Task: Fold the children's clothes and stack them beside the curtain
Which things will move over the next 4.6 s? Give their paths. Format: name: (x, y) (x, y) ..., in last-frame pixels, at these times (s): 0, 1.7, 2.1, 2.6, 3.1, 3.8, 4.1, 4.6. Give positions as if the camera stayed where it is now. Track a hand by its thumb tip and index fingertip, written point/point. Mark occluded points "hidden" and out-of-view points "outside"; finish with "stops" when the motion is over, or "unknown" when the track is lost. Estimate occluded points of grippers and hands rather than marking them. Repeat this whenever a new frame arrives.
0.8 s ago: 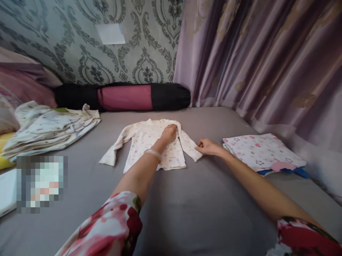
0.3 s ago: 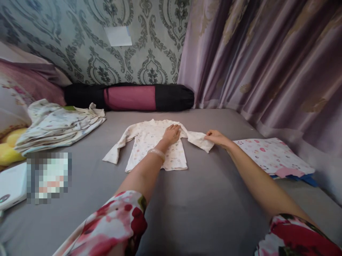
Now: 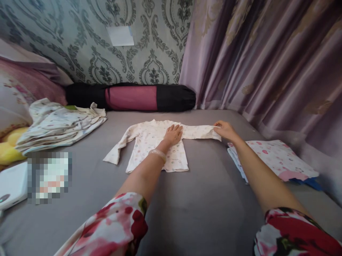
left hand: (181, 133)/(182, 127) (180, 133)/(180, 127) (181, 133)/(181, 127) (181, 133)/(181, 128) (191, 156)/(186, 152) (189, 164)/(190, 164) (192, 167)/(192, 167) (196, 194)/(195, 189)
right hand: (215, 129)/(213, 127) (189, 127)/(188, 127) (189, 129)/(187, 126) (198, 134)/(199, 130) (188, 138)/(185, 135) (187, 135)/(184, 135) (188, 134)/(183, 134) (167, 148)/(168, 138)

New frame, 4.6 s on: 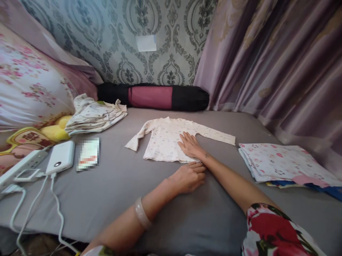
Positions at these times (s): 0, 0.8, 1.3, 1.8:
left hand: (205, 183)/(205, 180) (130, 139)/(128, 140) (135, 141)/(132, 141) (122, 121)/(121, 120)
right hand: (179, 142)/(180, 135) (176, 123)/(180, 120) (163, 124)/(163, 121) (154, 125)/(155, 121)

